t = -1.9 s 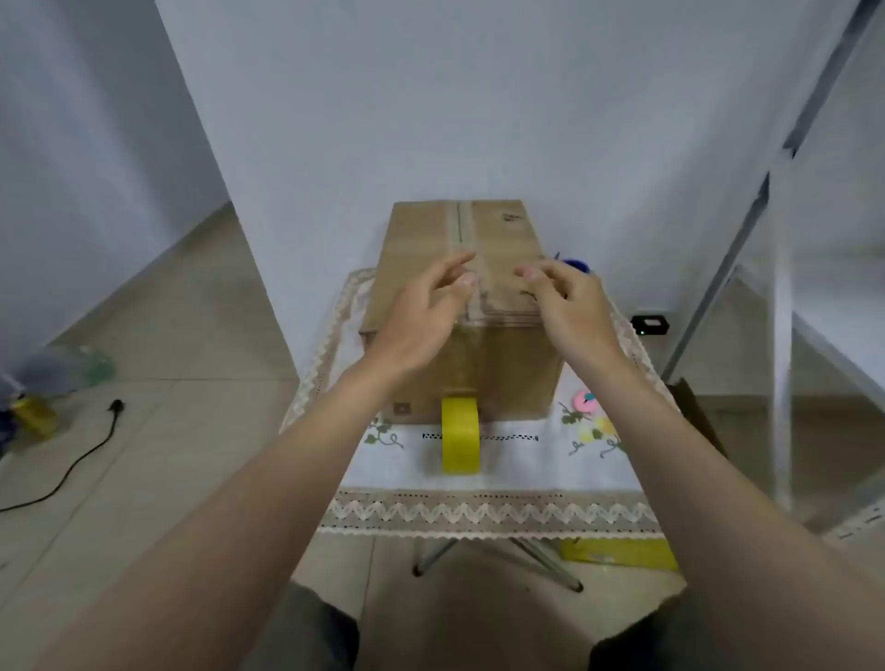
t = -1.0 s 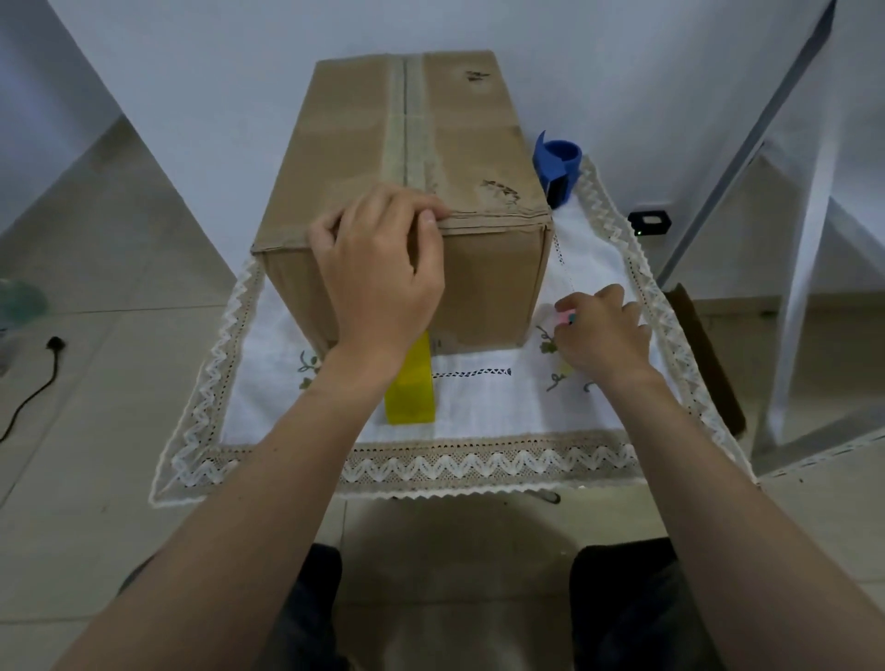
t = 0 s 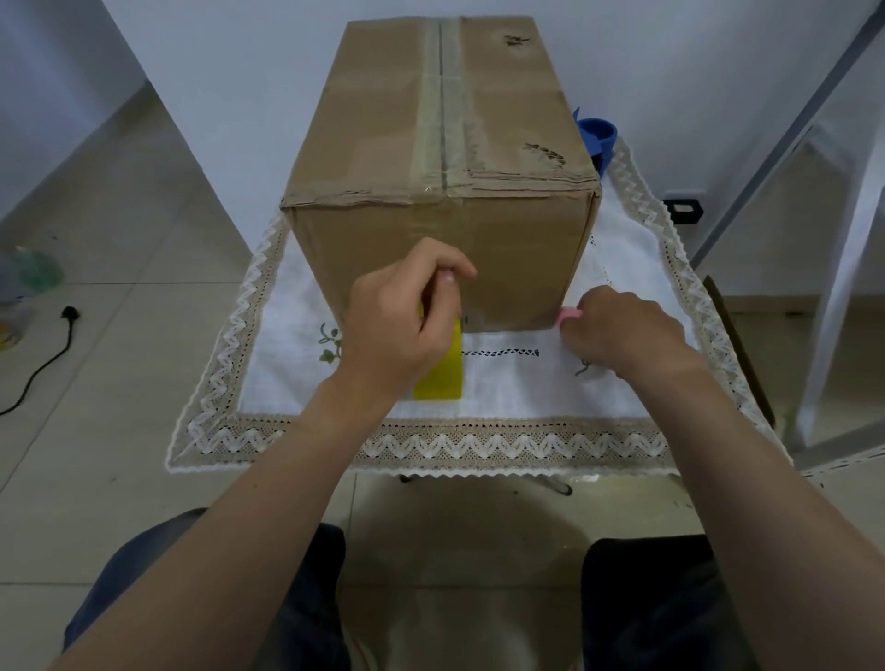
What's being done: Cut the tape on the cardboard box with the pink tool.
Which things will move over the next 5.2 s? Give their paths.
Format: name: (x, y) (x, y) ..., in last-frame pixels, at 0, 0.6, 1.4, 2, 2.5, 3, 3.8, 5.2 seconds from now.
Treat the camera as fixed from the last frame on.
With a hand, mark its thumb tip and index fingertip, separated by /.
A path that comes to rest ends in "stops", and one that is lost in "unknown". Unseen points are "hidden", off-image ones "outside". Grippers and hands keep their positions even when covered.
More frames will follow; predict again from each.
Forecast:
pink mini box cutter: (568, 317) (503, 261) (492, 256) (501, 259) (517, 264) (490, 287) (439, 310) (459, 301)
left hand: (435, 264)/(457, 272) (472, 282)/(477, 280) (472, 259)/(475, 252) (468, 270)/(479, 278) (475, 278)/(490, 297) (400, 285)/(397, 299) (448, 352)/(438, 296) (449, 344)/(438, 298)
right hand: (565, 307)/(585, 326) (503, 265)/(503, 263) (492, 267)/(487, 270) (486, 270)/(501, 276) (498, 267)/(476, 253) (468, 295)/(499, 292) (428, 304)/(448, 304) (440, 300)/(466, 299)

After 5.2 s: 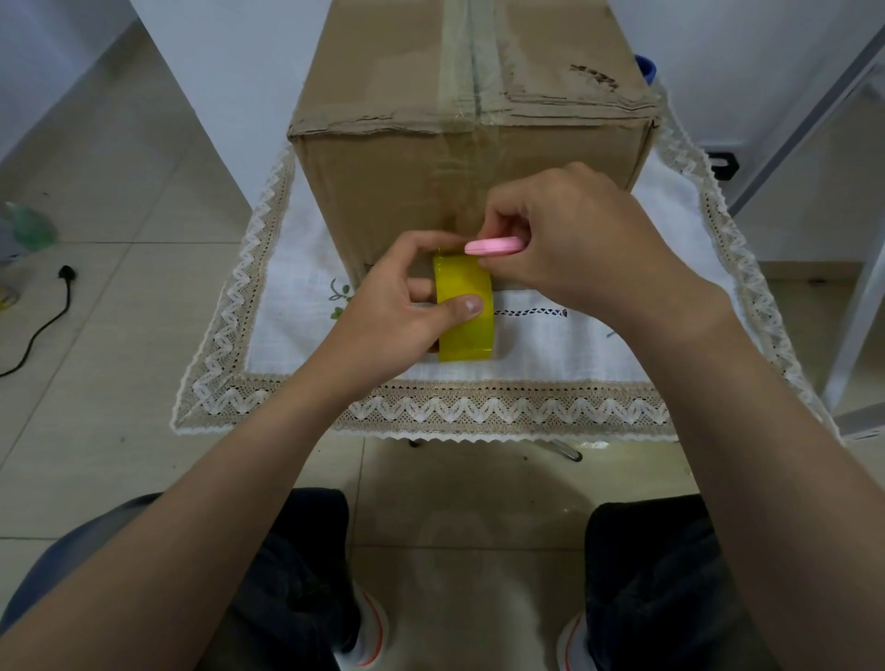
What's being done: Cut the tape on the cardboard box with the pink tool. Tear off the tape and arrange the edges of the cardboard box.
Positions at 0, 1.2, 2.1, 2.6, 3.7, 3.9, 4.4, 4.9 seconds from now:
pink mini box cutter: (495, 246) (625, 263) (646, 245) stops
yellow tape roll: (465, 307) (479, 306) (484, 311) (576, 325) (624, 243) (632, 238) (649, 222) (702, 248)
left hand: (475, 300)/(464, 248) (488, 295)/(465, 243) (499, 306)/(468, 249) (463, 257)/(469, 248) (450, 244)/(465, 251) stops
right hand: (467, 250)/(496, 248) (619, 274)/(629, 280) (484, 255)/(509, 305) (534, 295)/(574, 312) (635, 218)/(632, 208) (670, 147)/(654, 137) (643, 246)/(641, 244) (656, 253)/(714, 232)

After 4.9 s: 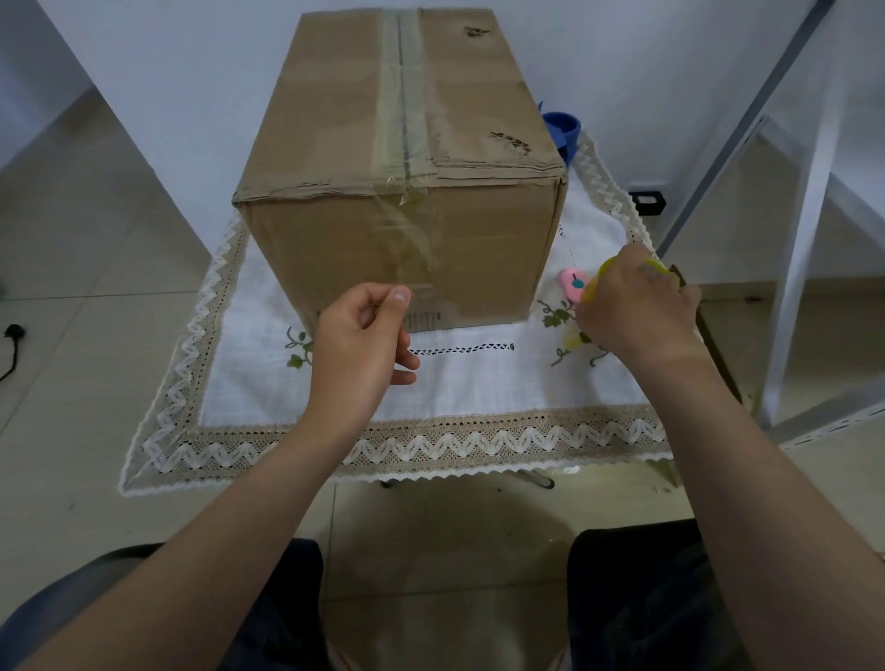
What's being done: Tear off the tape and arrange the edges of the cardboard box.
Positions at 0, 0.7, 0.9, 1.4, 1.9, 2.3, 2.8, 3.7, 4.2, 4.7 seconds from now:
left hand: (398, 289)/(412, 300) (394, 292)/(407, 302) (390, 291)/(403, 298) (391, 285)/(403, 293) (392, 280)/(401, 288) (393, 278)/(402, 288) (391, 279)/(403, 286) stops
right hand: (588, 288)/(636, 266) (438, 225)/(438, 181) (420, 206)/(428, 162) (384, 185)/(420, 154) (372, 216)/(428, 157) (373, 188)/(433, 164) (371, 251)/(436, 176) (398, 205)/(434, 174) (414, 204)/(438, 172) (416, 243)/(444, 167)

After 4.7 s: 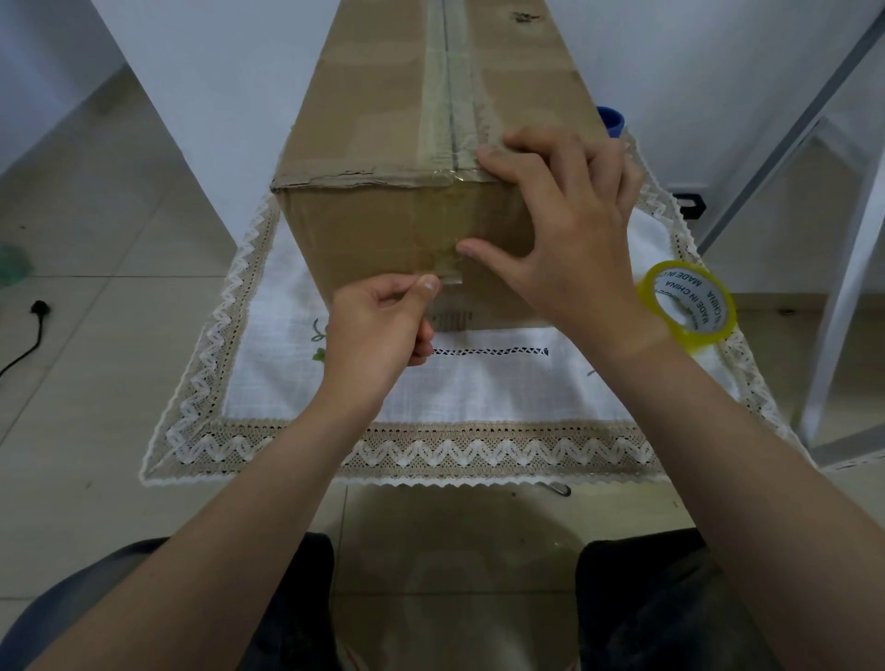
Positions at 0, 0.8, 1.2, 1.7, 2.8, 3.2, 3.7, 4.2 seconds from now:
left hand: (428, 274)/(435, 278) (431, 274)/(437, 281) (430, 266)/(437, 286) (428, 258)/(440, 292) (450, 180)/(435, 154) (447, 189)/(434, 150) (447, 236)/(424, 156) (449, 258)/(415, 162)
right hand: (458, 239)/(494, 158) (453, 285)/(505, 154) (467, 202)/(497, 157) (454, 190)/(500, 160) (501, 180)/(493, 160) (468, 180)/(505, 176) (445, 237)/(504, 168) (449, 275)/(507, 167)

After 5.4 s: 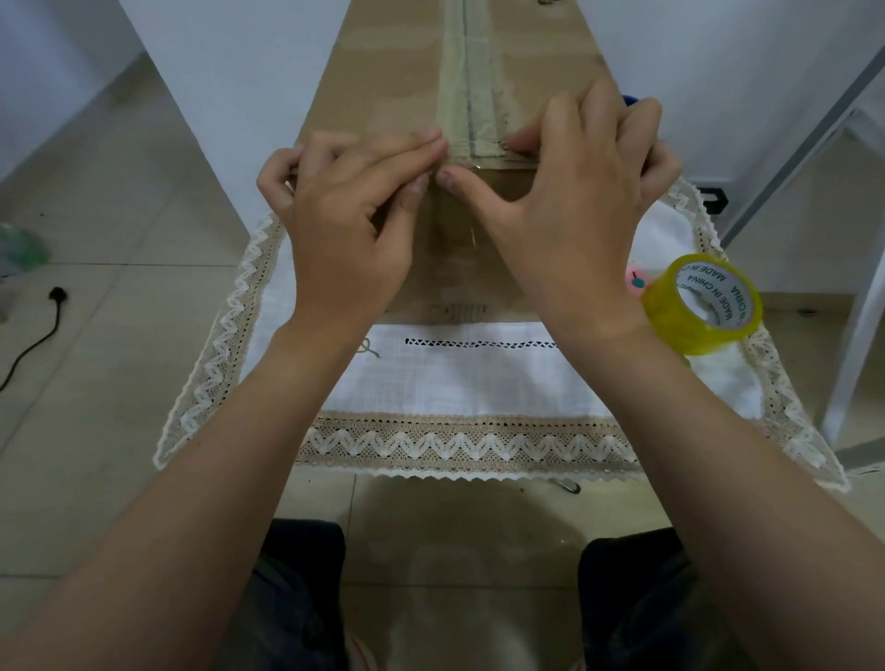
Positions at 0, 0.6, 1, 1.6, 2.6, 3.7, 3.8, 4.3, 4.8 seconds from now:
left hand: (414, 161)/(436, 134) (444, 164)/(446, 143) (456, 152)/(447, 138) (464, 167)/(448, 131) (456, 203)/(437, 137) (456, 162)/(441, 141) (453, 183)/(439, 138) (431, 221)/(423, 138) (481, 228)/(511, 245)
right hand: (439, 159)/(522, 151) (453, 159)/(509, 160) (485, 155)/(496, 150) (476, 150)/(484, 135) (473, 203)/(495, 142) (472, 162)/(503, 149) (464, 186)/(503, 148) (508, 239)/(526, 145) (651, 217)/(674, 175)

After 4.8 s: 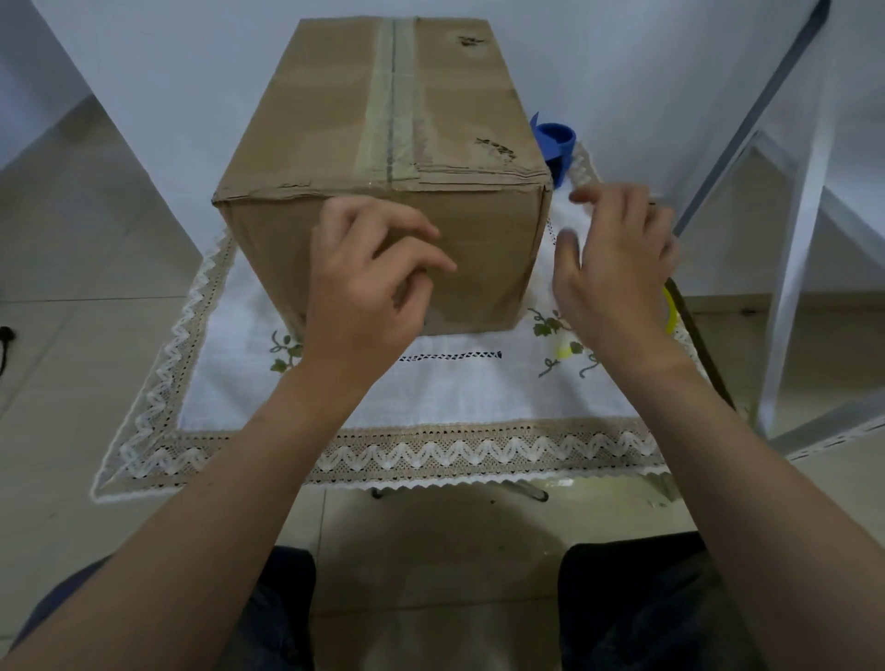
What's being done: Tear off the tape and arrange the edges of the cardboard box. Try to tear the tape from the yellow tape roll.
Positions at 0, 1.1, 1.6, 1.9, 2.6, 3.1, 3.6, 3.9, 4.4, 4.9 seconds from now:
yellow tape roll: hidden (477, 340) (441, 345) (439, 358) (432, 350) stops
left hand: (406, 252)/(435, 266) (495, 360)/(492, 363) (463, 389)/(464, 380) (463, 365)/(465, 365) (476, 372)/(449, 384) (471, 368)/(441, 384) stops
right hand: (565, 234)/(583, 196) (457, 297)/(457, 286) (454, 334)/(446, 300) (463, 332)/(465, 322) (471, 342)/(478, 342) (469, 337)/(479, 341) (467, 339)/(476, 346) (467, 334)/(476, 329) (469, 335)/(478, 337) (467, 337)/(473, 331)

